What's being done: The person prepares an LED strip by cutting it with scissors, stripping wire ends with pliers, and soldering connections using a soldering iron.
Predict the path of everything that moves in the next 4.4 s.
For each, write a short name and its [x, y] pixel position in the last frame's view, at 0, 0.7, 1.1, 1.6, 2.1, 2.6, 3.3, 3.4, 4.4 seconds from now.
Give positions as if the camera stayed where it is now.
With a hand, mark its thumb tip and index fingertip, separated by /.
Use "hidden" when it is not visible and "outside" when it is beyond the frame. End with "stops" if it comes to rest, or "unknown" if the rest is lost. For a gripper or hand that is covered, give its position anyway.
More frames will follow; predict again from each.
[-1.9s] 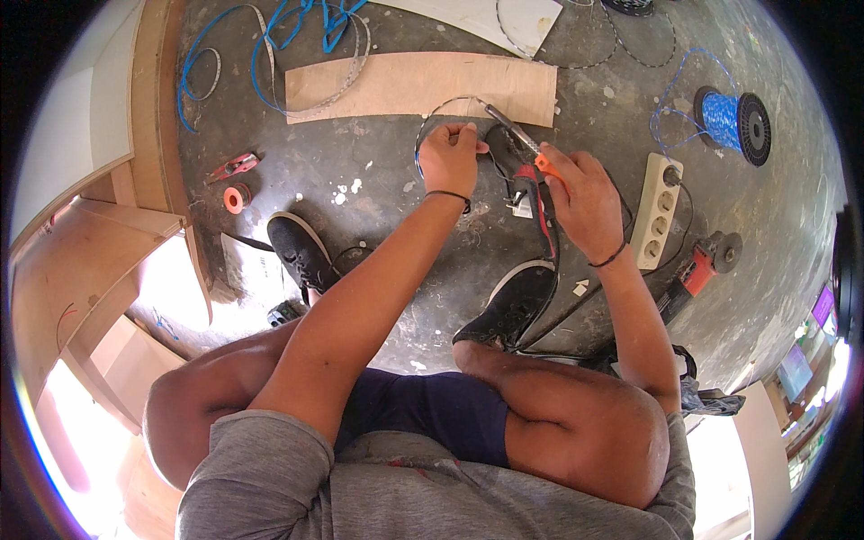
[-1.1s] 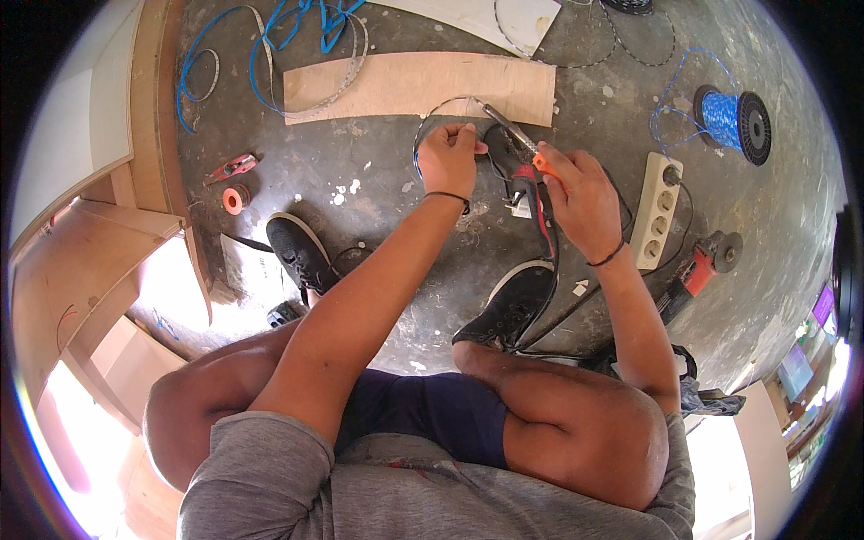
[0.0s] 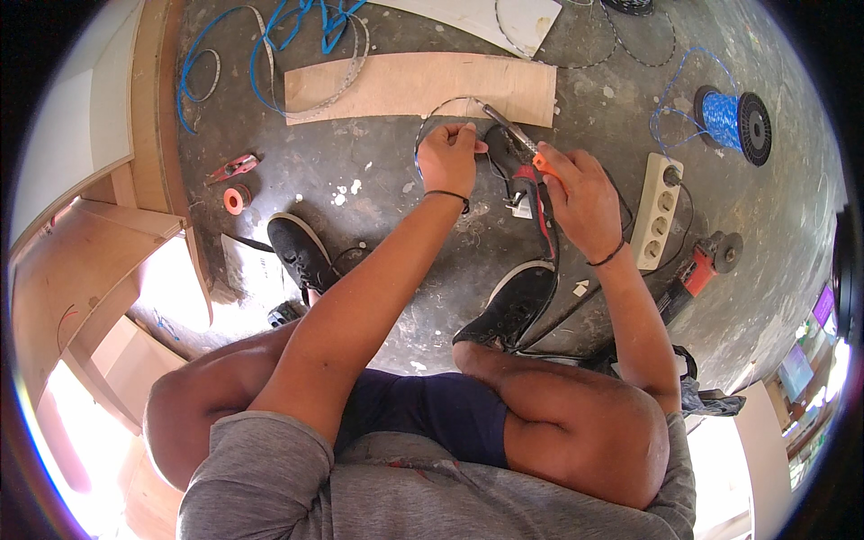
orange-handled soldering iron: hidden [535, 155] [539, 154] [544, 153] [575, 148] [571, 142] [560, 136] stops
short black-and-white wire: [429, 113] [428, 114] [428, 115] [429, 114] [432, 107] [443, 101] [523, 106] [526, 106] [565, 150]
thin silver solder wire: [468, 111] [467, 109] [467, 109] hidden hidden hidden [510, 81] [513, 80] [523, 78]
left hand: [470, 124]/[471, 133] [469, 123]/[470, 133] [468, 124]/[471, 135] [465, 132]/[464, 139] [434, 109]/[421, 103] [444, 107]/[440, 109] [522, 113]/[520, 117] [524, 114]/[521, 116] [515, 112]/[533, 124]

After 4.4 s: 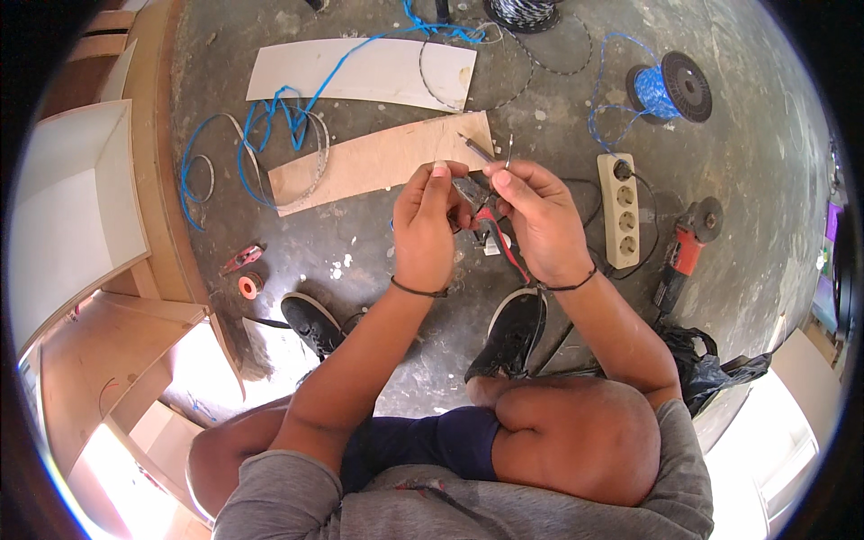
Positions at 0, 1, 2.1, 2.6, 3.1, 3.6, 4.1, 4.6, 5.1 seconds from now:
red-handled pliers: [487, 213] [487, 213] [487, 213] [487, 213] [487, 213] [487, 213] [500, 209] [502, 214] [425, 201]
short black-and-white wire: [494, 186] [441, 141] [367, 160] [367, 162] [365, 162] [370, 164] [357, 166] [360, 165] [366, 162]
thin silver solder wire: [443, 138] [397, 100] hidden hidden hidden hidden hidden hidden hidden
left hand: [442, 169]/[464, 173] [430, 174]/[378, 166] [377, 163]/[383, 151] [376, 159]/[379, 150] [377, 147]/[380, 142] [390, 170]/[382, 156] [367, 142]/[369, 142] [381, 164]/[373, 159] [384, 165]/[384, 152]
right hand: [500, 175]/[487, 171] [445, 141]/[436, 146] [388, 179]/[391, 181] [377, 173]/[379, 171] [413, 191]/[419, 188] [437, 213]/[447, 184] [500, 239]/[527, 198] [499, 233]/[517, 215] [427, 238]/[449, 196]

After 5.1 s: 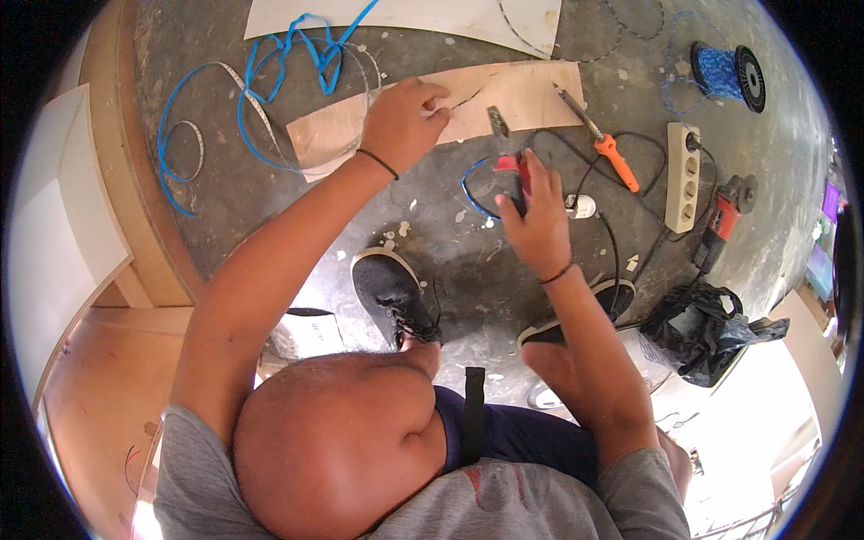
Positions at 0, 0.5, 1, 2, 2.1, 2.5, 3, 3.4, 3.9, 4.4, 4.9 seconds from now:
orange-handled soldering iron: [602, 139] [602, 139] [602, 139] [587, 131] [559, 134] [545, 144] stops
red-handled pliers: [509, 159] [488, 140] stops
short black-and-white wire: [445, 109] [430, 118] stops
left hand: [446, 113]/[443, 97] [432, 85]/[426, 81] [450, 57]/[446, 46] [448, 61]/[446, 58] [449, 63]/[447, 60] [444, 52]/[438, 50] [433, 59]/[428, 55] [443, 56]/[439, 55] stops
right hand: [504, 200]/[530, 153] [476, 175]/[506, 131] [471, 179]/[502, 132] [576, 136]/[579, 114] [551, 145]/[554, 116] [570, 211]/[595, 181] [573, 182]/[586, 162] [571, 181]/[584, 169] stops

